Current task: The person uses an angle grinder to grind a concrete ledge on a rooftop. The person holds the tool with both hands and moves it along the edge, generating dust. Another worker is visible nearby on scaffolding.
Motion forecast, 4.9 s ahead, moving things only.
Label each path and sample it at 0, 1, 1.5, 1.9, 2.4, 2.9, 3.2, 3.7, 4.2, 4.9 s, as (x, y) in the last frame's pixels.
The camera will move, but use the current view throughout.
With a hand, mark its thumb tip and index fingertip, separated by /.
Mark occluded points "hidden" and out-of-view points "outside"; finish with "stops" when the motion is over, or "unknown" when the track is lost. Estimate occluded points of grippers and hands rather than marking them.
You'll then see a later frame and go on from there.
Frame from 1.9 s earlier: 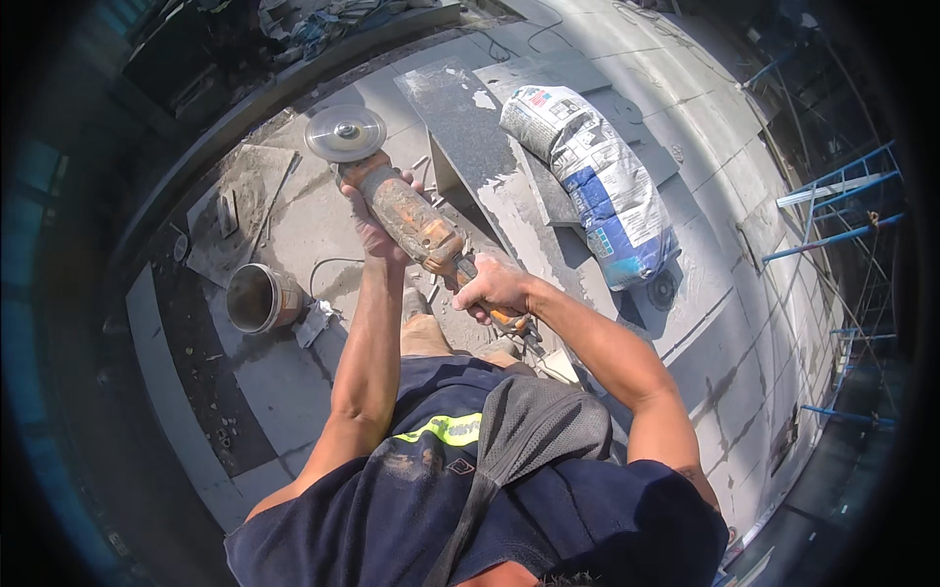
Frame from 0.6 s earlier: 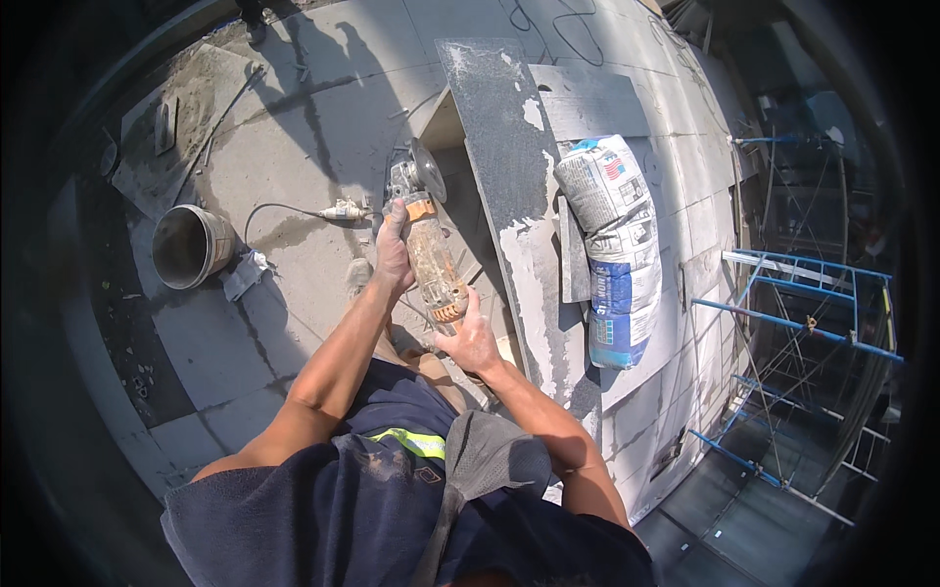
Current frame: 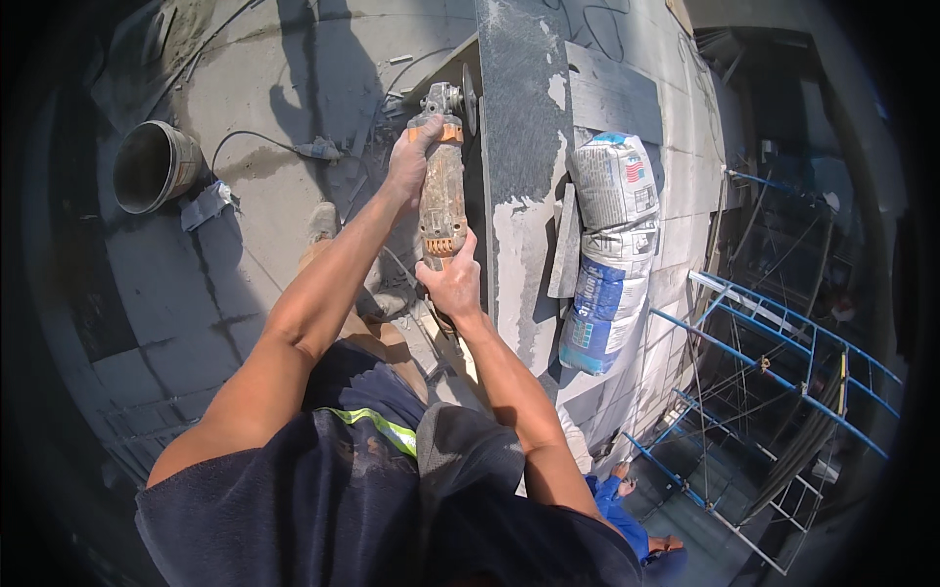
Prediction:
orange angle grinder: (444, 194) (453, 191) (446, 186) (450, 175) (458, 160) (460, 159) (459, 159) (459, 163) (458, 156) (457, 175)
left hand: (435, 116)/(447, 130) (455, 120)/(464, 132) (441, 116)/(452, 125) (446, 106)/(458, 117) (457, 91)/(462, 100) (460, 92)/(464, 99) (461, 93)/(466, 100) (460, 97)/(468, 105) (461, 92)/(469, 102) (457, 107)/(467, 117)
right hand: (420, 262)/(462, 224) (425, 257)/(470, 226) (424, 253)/(466, 220) (429, 243)/(473, 208) (432, 232)/(478, 198) (437, 230)/(484, 195) (437, 231)/(482, 200) (440, 234)/(478, 205) (440, 226)/(473, 199) (435, 245)/(471, 218)

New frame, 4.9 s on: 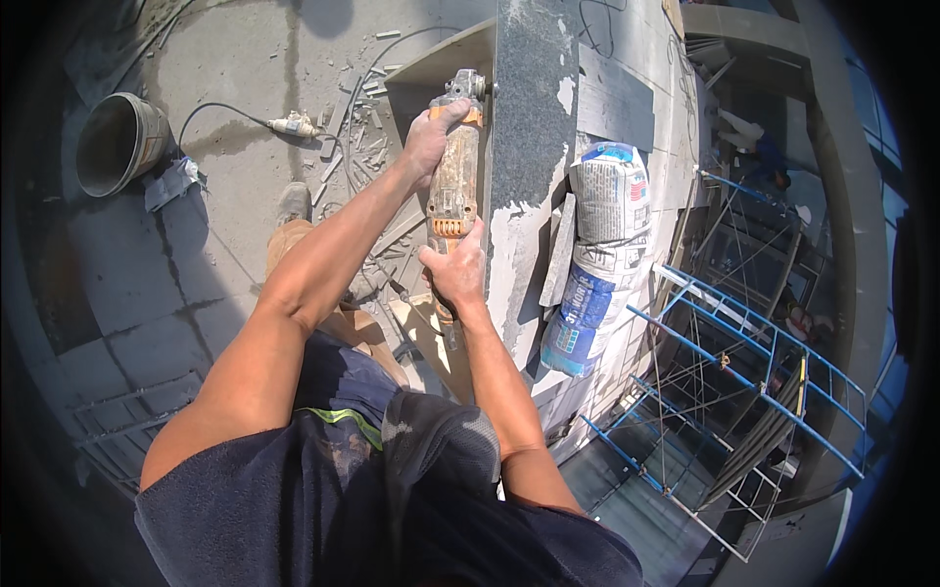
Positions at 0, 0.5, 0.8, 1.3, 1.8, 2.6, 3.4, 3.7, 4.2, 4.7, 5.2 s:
orange angle grinder: (455, 173) (459, 153) (456, 176) (458, 156) (456, 183) (455, 176) (455, 170) (452, 193) (454, 169) (450, 197) (455, 170)
left hand: (465, 101)/(472, 112) (469, 88)/(475, 100) (464, 101)/(472, 117) (468, 87)/(474, 102) (463, 109)/(472, 126) (464, 106)/(472, 118) (463, 97)/(472, 117) (462, 123)/(469, 136) (466, 104)/(472, 115) (459, 129)/(468, 139) (465, 105)/(471, 117)
right hand: (426, 246)/(465, 218) (427, 229)/(462, 204) (426, 252)/(462, 222) (428, 232)/(461, 205) (423, 260)/(459, 231) (425, 250)/(462, 224) (425, 244)/(461, 220) (420, 269)/(455, 242) (424, 245)/(459, 218) (418, 273)/(454, 242) (424, 246)/(459, 219)

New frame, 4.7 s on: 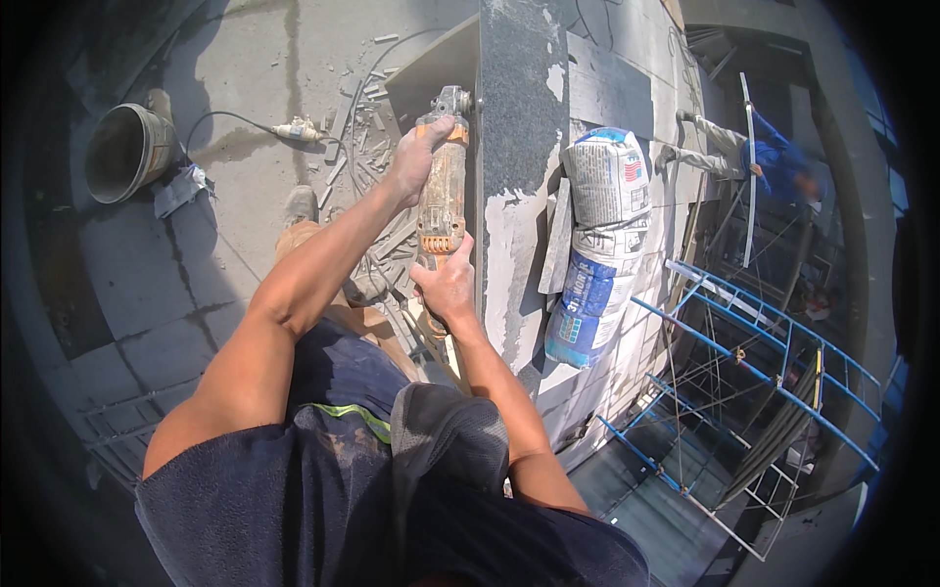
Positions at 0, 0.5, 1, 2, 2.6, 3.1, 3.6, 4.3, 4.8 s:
orange angle grinder: (444, 188) (447, 161) (442, 199) (443, 197) (445, 184) (443, 190) (443, 191) (441, 211) (446, 176)
left hand: (449, 120)/(459, 130) (454, 97)/(462, 109) (445, 126)/(456, 144) (447, 129)/(457, 139) (446, 110)/(458, 126) (448, 123)/(459, 135) (445, 119)/(457, 136) (447, 143)/(458, 155) (447, 105)/(460, 123)
right hand: (415, 264)/(451, 232) (420, 237)/(455, 210) (415, 275)/(451, 244) (417, 272)/(452, 242) (417, 257)/(454, 227) (418, 264)/(453, 234) (418, 266)/(451, 234) (412, 283)/(449, 257) (417, 247)/(453, 223)

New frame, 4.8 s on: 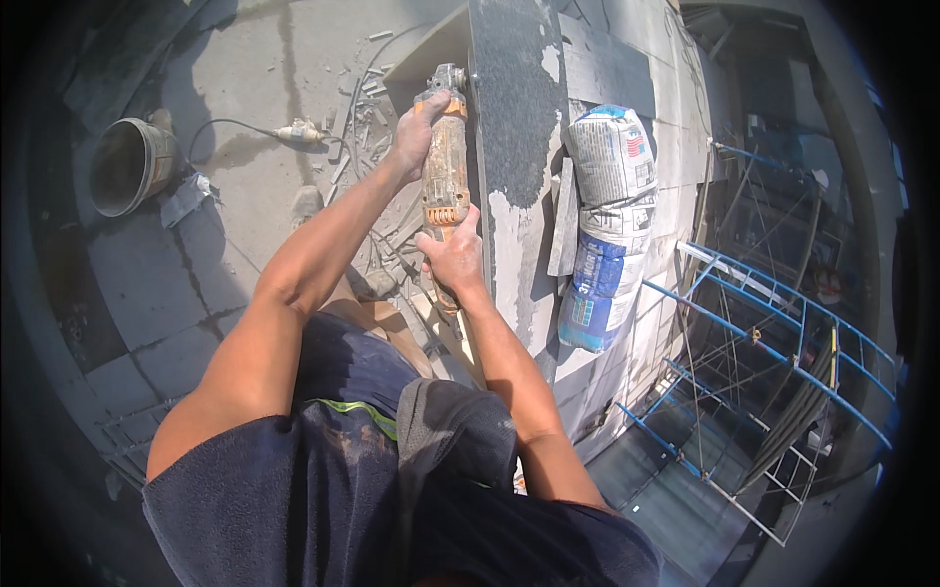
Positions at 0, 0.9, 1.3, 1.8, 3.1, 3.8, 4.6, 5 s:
orange angle grinder: (446, 161) (445, 185) (446, 165) (445, 210) (444, 198) (444, 204) (443, 183) (443, 209)
left hand: (443, 91)/(457, 109) (442, 115)/(456, 129) (443, 95)/(458, 114) (441, 139)/(456, 154) (442, 128)/(455, 142) (442, 133)/(454, 148) (437, 112)/(453, 131) (441, 138)/(456, 155)
right hand: (422, 234)/(457, 208) (422, 260)/(456, 233) (422, 240)/(457, 215) (418, 282)/(454, 252) (421, 270)/(457, 240) (419, 276)/(456, 245) (418, 258)/(456, 232) (419, 282)/(456, 250)

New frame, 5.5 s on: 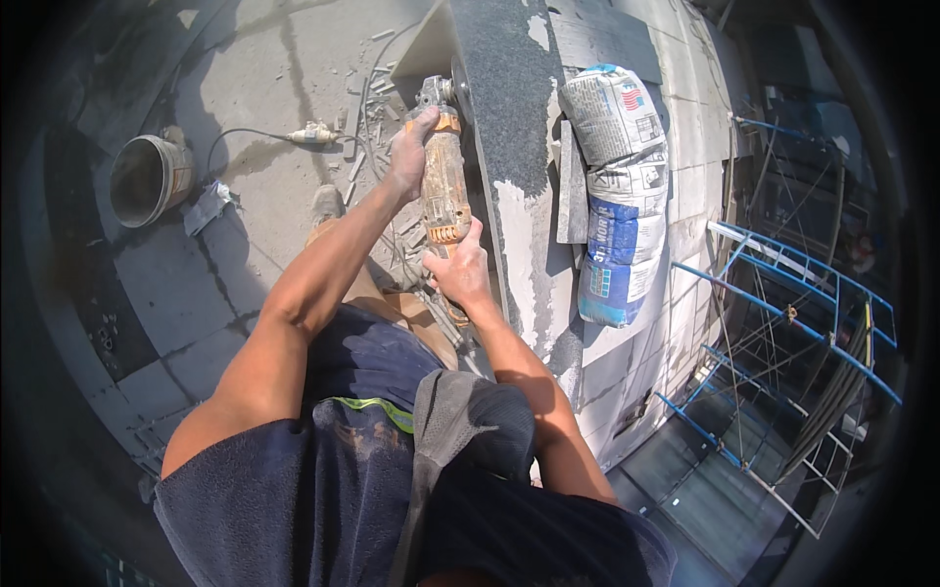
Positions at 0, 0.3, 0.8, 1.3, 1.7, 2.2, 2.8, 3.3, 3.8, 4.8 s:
orange angle grinder: (444, 178) (441, 151) (444, 188) (447, 198) (442, 163) (442, 172) (447, 204) (441, 171) (441, 169) (443, 202)
left hand: (432, 108)/(450, 124) (428, 84)/(449, 103) (435, 119)/(451, 137) (435, 130)/(453, 145) (428, 95)/(448, 113) (430, 102)/(450, 120) (436, 135)/(455, 152) (428, 100)/(449, 119) (429, 100)/(450, 120) (434, 131)/(452, 151)
right hand: (427, 252)/(463, 220) (426, 229)/(462, 202) (427, 263)/(462, 233) (428, 272)/(465, 241) (425, 240)/(460, 211) (426, 247)/(459, 221) (429, 281)/(469, 246) (425, 247)/(461, 218) (426, 246)/(461, 218) (428, 277)/(467, 246)

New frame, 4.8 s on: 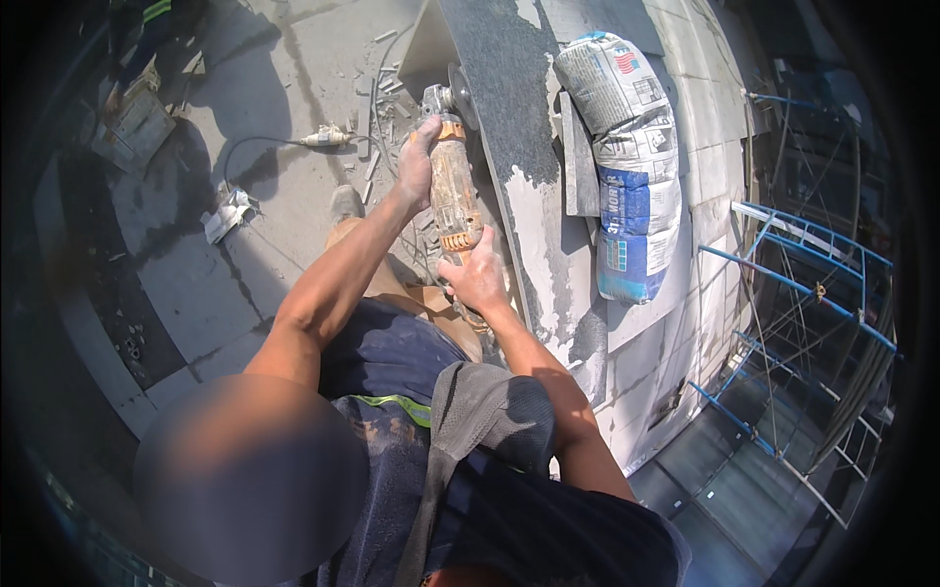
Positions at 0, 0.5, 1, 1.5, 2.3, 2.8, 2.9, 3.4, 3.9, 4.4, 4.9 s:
orange angle grinder: (451, 186) (442, 145) (452, 194) (445, 156) (450, 180) (441, 148) (441, 148) (442, 139) (443, 150) (443, 147) (446, 155)
left hand: (435, 117)/(456, 136) (423, 76)/(450, 97) (436, 124)/(457, 142) (428, 87)/(453, 108) (433, 111)/(452, 128) (425, 81)/(447, 101) (426, 82)/(448, 102) (421, 73)/(450, 95) (427, 84)/(448, 101) (425, 80)/(450, 101) (429, 88)/(451, 106)
right hand: (441, 263)/(479, 230) (433, 222)/(469, 193) (443, 269)/(477, 238) (436, 232)/(470, 203) (438, 256)/(470, 226) (430, 226)/(463, 200) (430, 225)/(464, 199) (430, 219)/(465, 191) (432, 227)/(468, 197) (432, 225)/(466, 197) (434, 233)/(467, 204)

